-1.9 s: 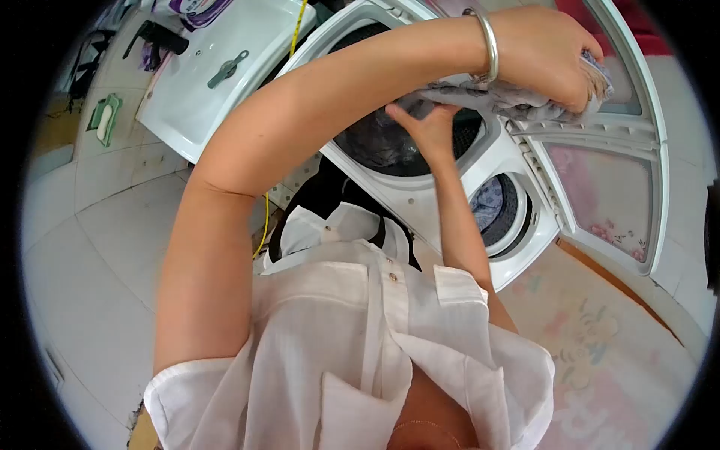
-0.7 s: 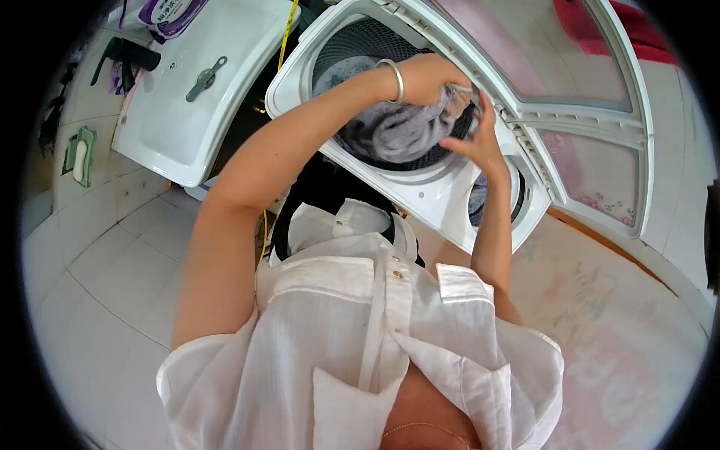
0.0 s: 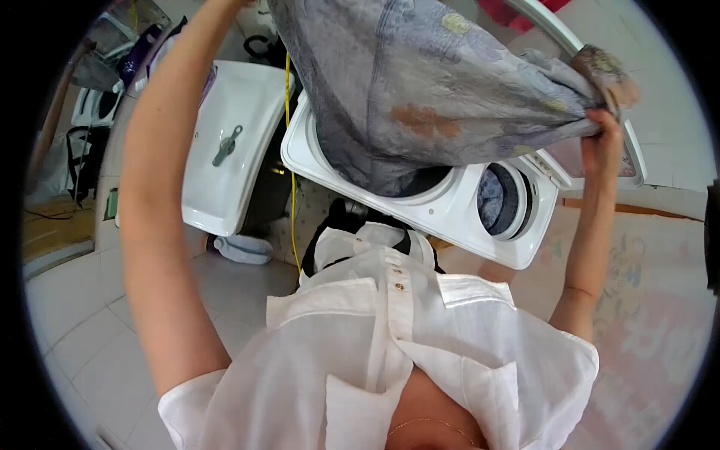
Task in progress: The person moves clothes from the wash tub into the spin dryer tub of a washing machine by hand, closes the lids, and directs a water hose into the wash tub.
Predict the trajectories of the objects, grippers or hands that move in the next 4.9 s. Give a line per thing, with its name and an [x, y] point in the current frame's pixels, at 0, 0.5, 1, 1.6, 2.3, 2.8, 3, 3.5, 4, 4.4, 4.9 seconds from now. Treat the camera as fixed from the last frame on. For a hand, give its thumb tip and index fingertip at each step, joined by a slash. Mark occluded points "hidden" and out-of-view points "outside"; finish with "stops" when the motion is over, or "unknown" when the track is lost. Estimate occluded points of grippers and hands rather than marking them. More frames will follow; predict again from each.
grey-blue patterned cloth: hidden hidden [470, 90] [484, 106] [446, 167] [429, 168] [441, 159] [456, 139] [432, 119] [430, 123] [412, 168]

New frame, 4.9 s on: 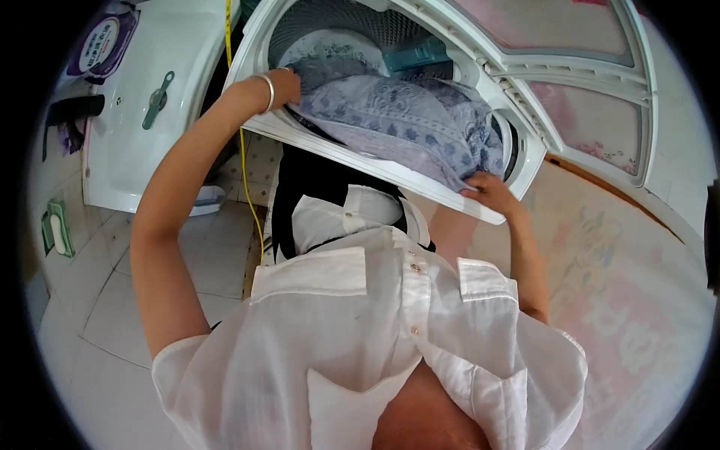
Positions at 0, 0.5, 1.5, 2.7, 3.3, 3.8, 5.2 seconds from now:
grey-blue patterned cloth: [394, 118] [387, 124] [381, 119] [404, 102] [387, 108] [405, 109] [396, 122]
left hand: [277, 96]/[291, 98] [263, 124]/[289, 113] [272, 124]/[291, 113] [373, 100]/[392, 89] [368, 141]/[380, 138] [395, 167]/[390, 156] [390, 182]/[391, 171]
right hand: [467, 190]/[466, 184] [471, 217]/[459, 199] [457, 217]/[453, 210] [411, 127]/[413, 125] [454, 93]/[468, 75] [531, 113]/[528, 114] [507, 141]/[499, 143]

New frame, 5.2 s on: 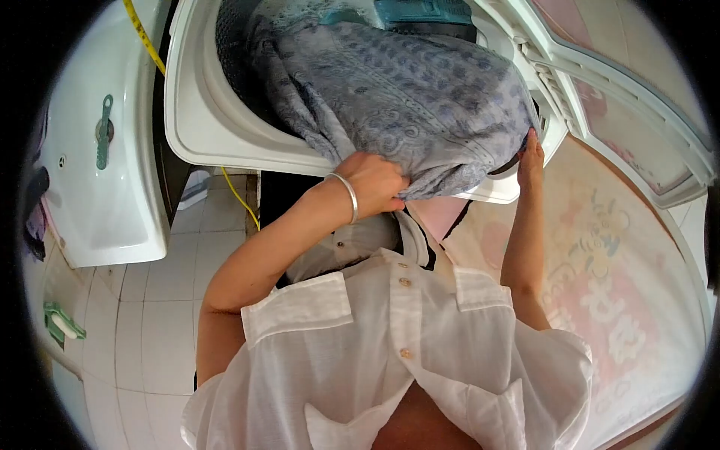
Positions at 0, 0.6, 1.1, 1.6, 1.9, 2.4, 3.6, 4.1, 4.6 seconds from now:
grey-blue patterned cloth: [399, 107] [405, 100] [405, 106] [425, 107] [423, 112] [440, 123] [511, 159] [479, 162] [431, 118]
left hand: [398, 206]/[398, 187] [398, 205]/[398, 183] [402, 188]/[401, 162] [401, 186]/[400, 162] [401, 185]/[399, 163] [401, 186]/[399, 159] [377, 210]/[400, 169] [387, 188]/[395, 169] [391, 184]/[387, 155]
right hand: [531, 130]/[520, 127] [545, 126]/[524, 119] [524, 75]/[508, 74] [508, 59]/[508, 53] [525, 107]/[528, 99] [495, 169]/[498, 164] [585, 128]/[584, 120] [528, 133]/[535, 117] [332, 118]/[344, 101]

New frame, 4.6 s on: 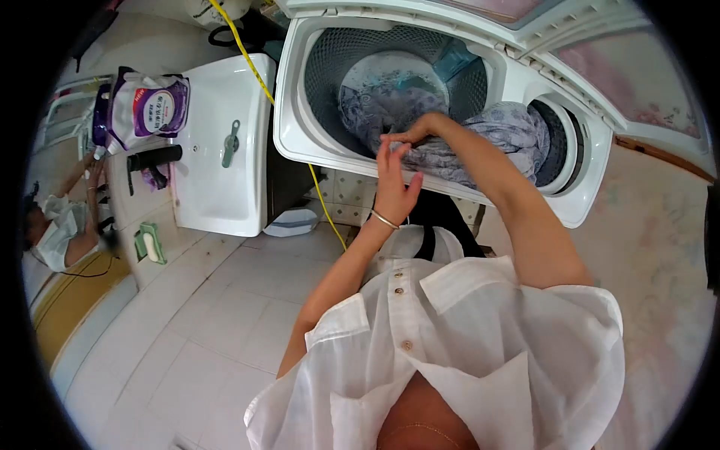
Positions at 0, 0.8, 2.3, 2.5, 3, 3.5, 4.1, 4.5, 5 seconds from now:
grey-blue patterned cloth: [472, 141] [499, 133] [419, 111] [439, 131] [516, 129] [535, 124] [525, 129] [532, 130] [558, 158]
left hand: [418, 172]/[406, 145] [427, 78]/[443, 78] [414, 119]/[411, 132] [403, 120]/[398, 143] [437, 97]/[448, 89] [559, 169]/[554, 156] [498, 96]/[451, 81] [525, 102]/[527, 89] [553, 142]/[572, 123]
right hand: [387, 142]/[406, 139] [574, 157]/[529, 102] [454, 133]/[452, 109] [445, 138]/[435, 115] [591, 151]/[574, 117] [566, 159]/[562, 155] [542, 173]/[539, 128] [536, 166]/[534, 115] [571, 165]/[571, 144]

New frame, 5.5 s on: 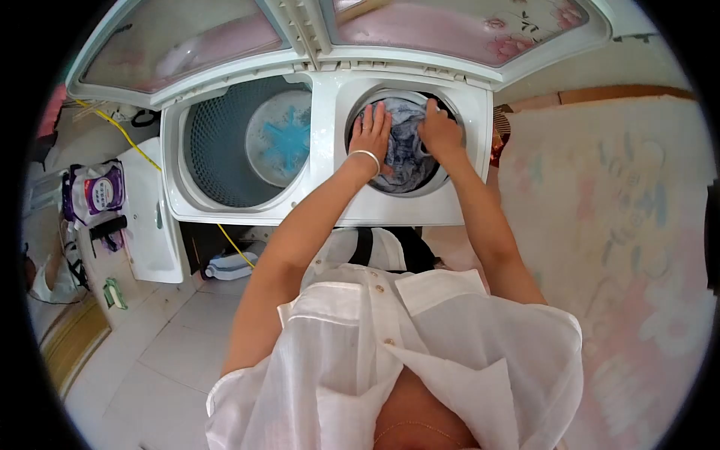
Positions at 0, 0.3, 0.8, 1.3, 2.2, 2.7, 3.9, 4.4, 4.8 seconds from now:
grey-blue patterned cloth: [403, 148] [395, 150] [395, 146] [398, 148] [390, 155] [375, 150] stops
small pink spin dryer lid: [456, 28] [456, 28] [456, 28] [456, 28] [456, 28] [456, 28] [419, 144] [415, 149] [412, 145]
left hand: [385, 168]/[392, 114] [382, 167]/[392, 106] [384, 141]/[387, 107] [381, 174]/[386, 123] [391, 133]/[388, 119] [236, 170]/[231, 157] [167, 157]/[169, 149] [121, 98]/[142, 83] [121, 94]/[133, 83]
right hand: [419, 126]/[427, 104] [411, 161]/[395, 108] [403, 137]/[390, 107] [415, 160]/[394, 112] [404, 162]/[395, 136] [235, 155]/[229, 147] [337, 258]/[335, 236] [343, 220]/[343, 204] [325, 53]/[323, 42]

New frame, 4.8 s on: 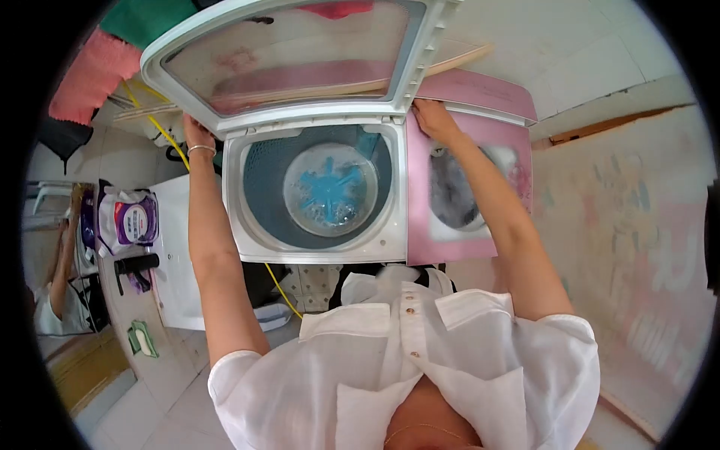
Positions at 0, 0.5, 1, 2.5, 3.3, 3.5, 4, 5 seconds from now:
large pink wash tub lid: [292, 58] [292, 58] [292, 58] [292, 58] [292, 58] [292, 58] [293, 56] [324, 182]
beige water hose: [439, 67] [439, 67] [439, 67] [439, 67] [439, 67] [439, 67] [189, 98] [304, 102]
left hand: [185, 108]/[198, 100] [260, 201]/[255, 191] [283, 226]/[282, 222] [280, 220]/[277, 217] [217, 135]/[203, 130] [211, 132]/[204, 135] [193, 114]/[210, 108] [182, 93]/[211, 98]
right hand: [417, 110]/[413, 99] [403, 86]/[409, 74] [409, 125]/[415, 109] [481, 238]/[485, 228] [473, 228]/[482, 222] [469, 198]/[477, 188] [355, 12]/outside [288, 115]/[293, 105]

